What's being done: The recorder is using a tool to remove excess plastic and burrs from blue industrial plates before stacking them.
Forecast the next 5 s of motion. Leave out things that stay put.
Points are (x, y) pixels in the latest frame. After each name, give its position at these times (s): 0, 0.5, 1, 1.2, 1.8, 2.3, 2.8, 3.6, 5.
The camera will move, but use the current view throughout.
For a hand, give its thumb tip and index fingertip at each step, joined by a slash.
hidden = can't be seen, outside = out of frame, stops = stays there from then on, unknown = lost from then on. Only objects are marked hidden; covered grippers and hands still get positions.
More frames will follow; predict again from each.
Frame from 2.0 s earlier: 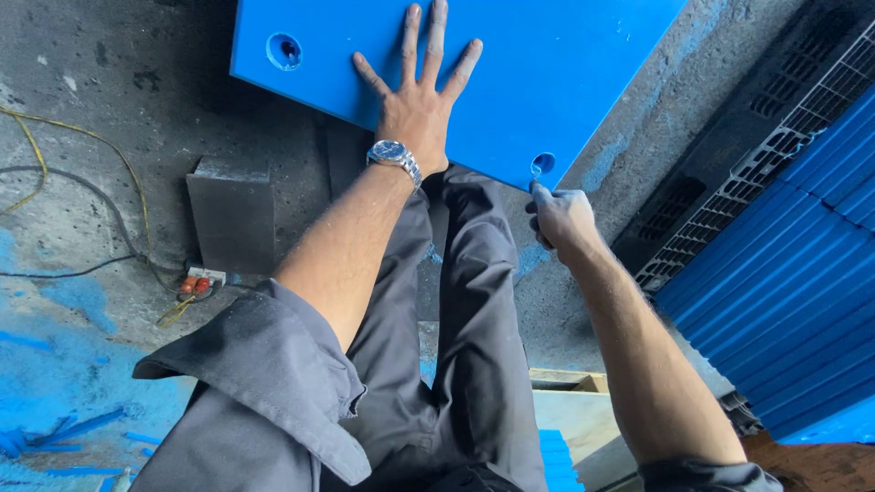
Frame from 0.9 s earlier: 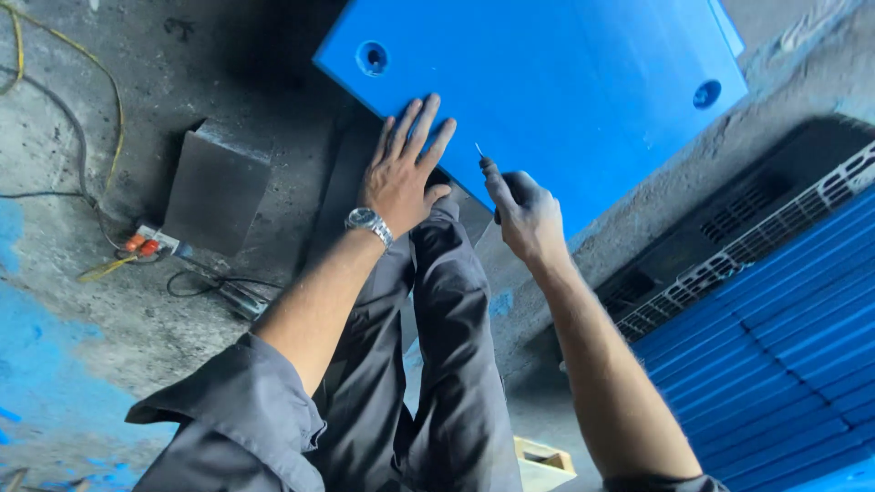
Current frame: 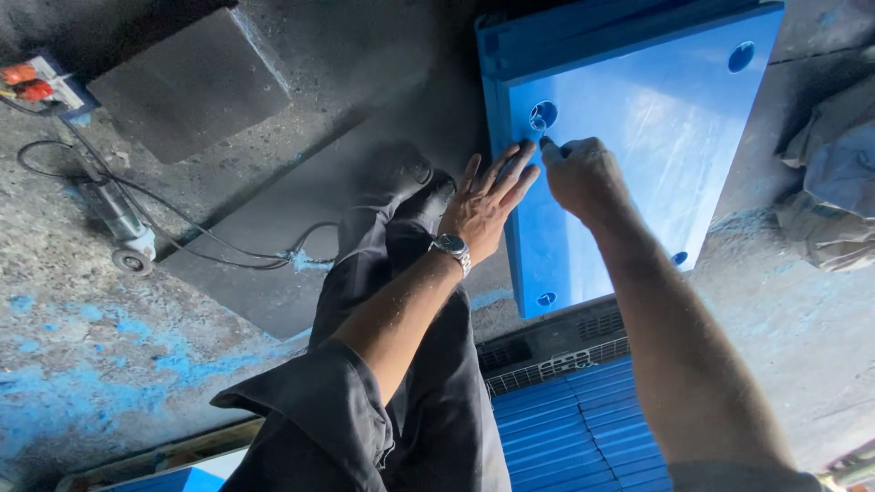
dark-handled deburring tool: (548, 145) (566, 107) (624, 153) (709, 138) (777, 54) (737, 90) (780, 59) (745, 75) (566, 323)
blue plastic plate with four holes: (629, 171) (628, 161) (634, 166) (649, 173) (651, 168) (644, 161) (651, 158) (652, 159) (615, 180)
left hand: (500, 209)/(536, 166) (494, 209)/(535, 166) (529, 216)/(545, 158) (567, 159)/(578, 104) (615, 95)/(599, 42) (612, 98)/(594, 45) (612, 98)/(594, 45) (612, 96)/(594, 47) (606, 102)/(598, 49)
right hand: (551, 143)/(558, 170) (569, 106)/(570, 135) (628, 134)/(600, 150) (713, 126)/(693, 151) (773, 74)/(803, 63) (739, 88)/(732, 128) (811, 73)/(798, 105) (747, 83)/(771, 68) (557, 307)/(547, 320)

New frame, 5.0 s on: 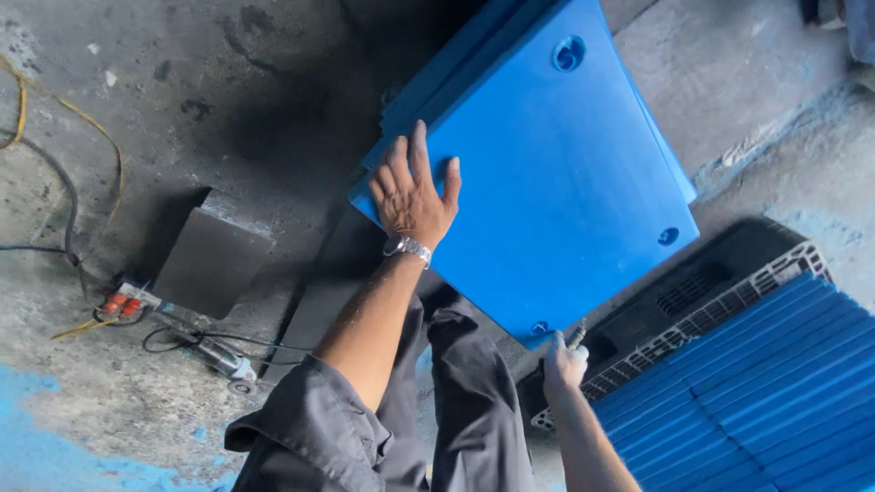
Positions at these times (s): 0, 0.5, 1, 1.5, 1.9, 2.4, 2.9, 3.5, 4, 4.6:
dark-handled deburring tool: (576, 338) (596, 342) (587, 457) outside outside outside outside outside outside outside
blue plastic plate with four holes: (536, 198) (556, 247) (623, 403) (567, 441) outside outside outside outside outside outside
left hand: (453, 162)/(418, 126) (414, 281)/(384, 271) unknown
right hand: (558, 325)/(556, 339) (574, 336)/(572, 335) (586, 461)/(577, 465) outside outside outside outside outside outside outside

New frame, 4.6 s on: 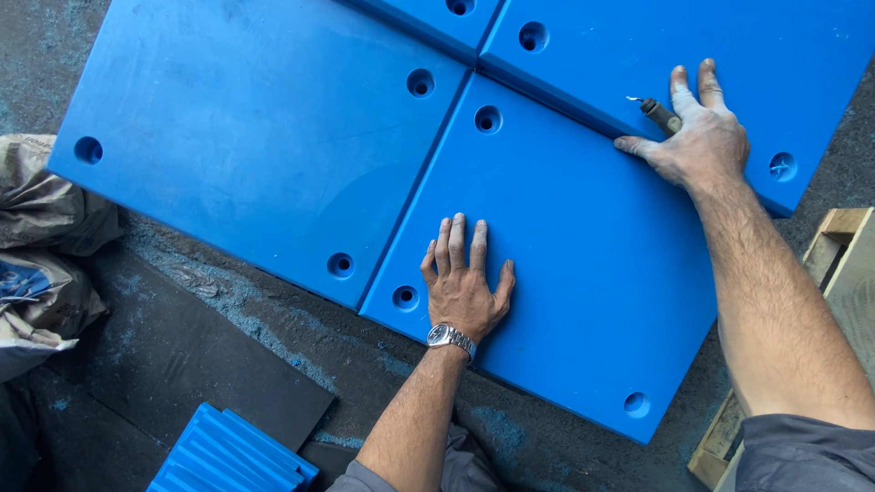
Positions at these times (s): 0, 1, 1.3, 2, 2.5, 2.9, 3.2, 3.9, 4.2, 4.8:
dark-handled deburring tool: (660, 116) (509, 80) (507, 91) (468, 217) outside outside outside outside outside outside
blue plastic plate with four holes: (697, 34) (700, 66) (686, 75) (543, 154) hidden hidden hidden hidden hidden hidden
left hand: (509, 266)/(481, 225) (510, 266)/(484, 225) (509, 266)/(483, 224) (427, 379)/(417, 361) outside outside outside outside outside outside
right hand: (616, 147)/(683, 70) (508, 95)/(533, 40) (506, 101)/(530, 43) (459, 220)/(471, 212) outside outside outside outside outside outside

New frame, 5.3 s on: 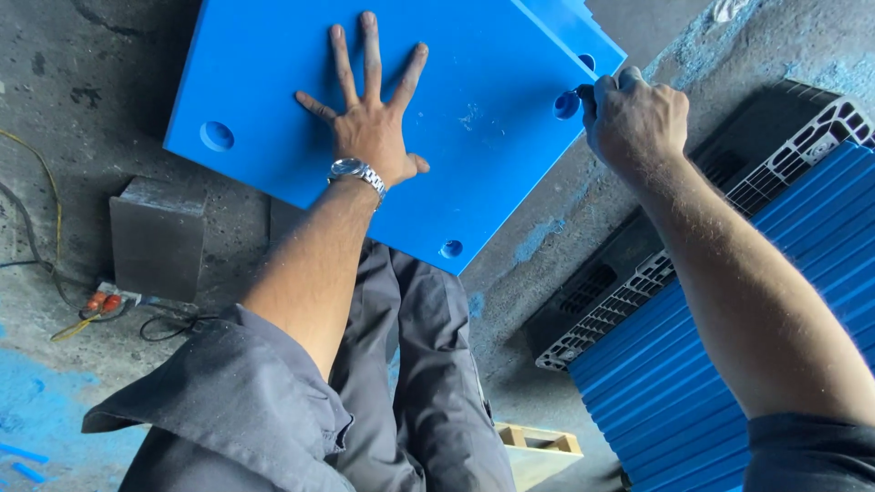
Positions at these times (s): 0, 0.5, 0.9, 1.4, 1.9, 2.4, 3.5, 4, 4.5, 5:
dark-handled deburring tool: (585, 94) (570, 135) (591, 103) (501, 90) outside outside (265, 155) (237, 145) (199, 156) (245, 160)
blue plastic plate with four holes: (390, 102) (390, 98) (389, 101) (351, 76) (320, 76) (301, 74) (245, 86) (269, 115) (274, 112) (261, 106)
left hand: (429, 170)/(426, 52) (431, 172)/(430, 52) (430, 171)/(431, 53) (391, 150)/(373, 39) (266, 86)/(199, 38) (271, 87)/(207, 41) (224, 147)/(165, 108) (261, 174)/(163, 136) (254, 175)/(173, 134) (253, 174)/(155, 134)
right hand: (585, 109)/(612, 100) (571, 129)/(582, 162) (587, 111)/(594, 129) (503, 77)/(498, 108) outside outside (255, 158)/(275, 141) (231, 154)/(260, 145) (198, 150)/(218, 175) (237, 168)/(266, 164)

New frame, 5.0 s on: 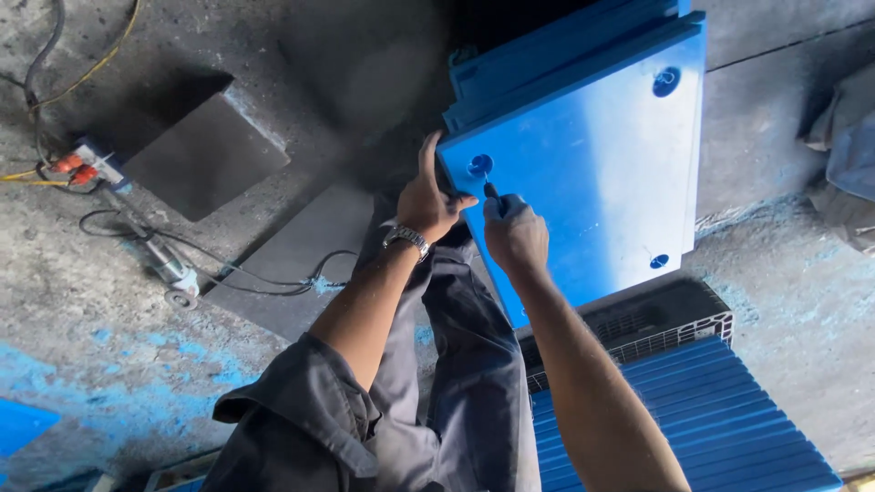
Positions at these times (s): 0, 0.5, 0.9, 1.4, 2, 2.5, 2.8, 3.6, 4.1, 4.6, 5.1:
dark-handled deburring tool: (492, 195) (487, 179) (484, 214) (552, 297) (557, 339) (538, 444) outside outside outside outside outside
blue plastic plate with four holes: (585, 198) (575, 192) (581, 201) (568, 190) (536, 235) (574, 362) (562, 452) outside stops
left hand: (473, 200)/(431, 131) (469, 198)/(427, 130) (467, 192)/(436, 128) (432, 82)/(439, 110) (449, 213)/(416, 201) unknown
right hand: (490, 200)/(499, 205) (501, 162)/(488, 174) (494, 204)/(485, 212) (533, 292)/(527, 311) (542, 336)/(544, 337) (540, 443)/(531, 450) outside outside outside outside outside

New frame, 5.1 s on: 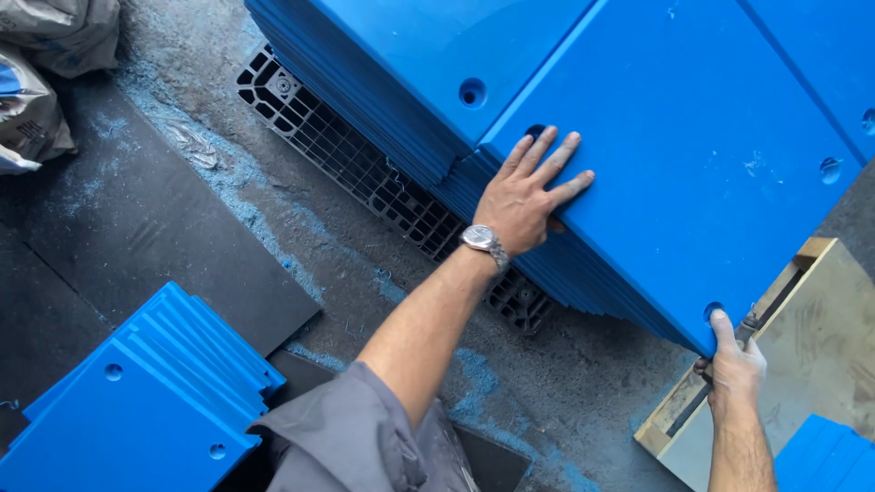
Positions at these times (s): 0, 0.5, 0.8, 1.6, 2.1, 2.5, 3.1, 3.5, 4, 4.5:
dark-handled deburring tool: (746, 331) (420, 388) (246, 418) (87, 371) (121, 349) (104, 384) (74, 387) outside outside outside
blue plastic plate with four holes: (688, 150) (612, 132) hidden hidden hidden hidden hidden hidden hidden hidden
left hand: (546, 208)/(592, 173) (382, 377)/(375, 372) (209, 491)/(191, 489) outside/(74, 486) outside/(74, 486) outside/(72, 485) outside/(74, 481) outside outside outside
right hand: (714, 313)/(716, 322) (403, 333)/(407, 327) (244, 425)/(252, 409) (86, 380)/(89, 360) (118, 357)/(133, 343) (96, 386)/(115, 382) (69, 394)/(92, 385) outside outside outside

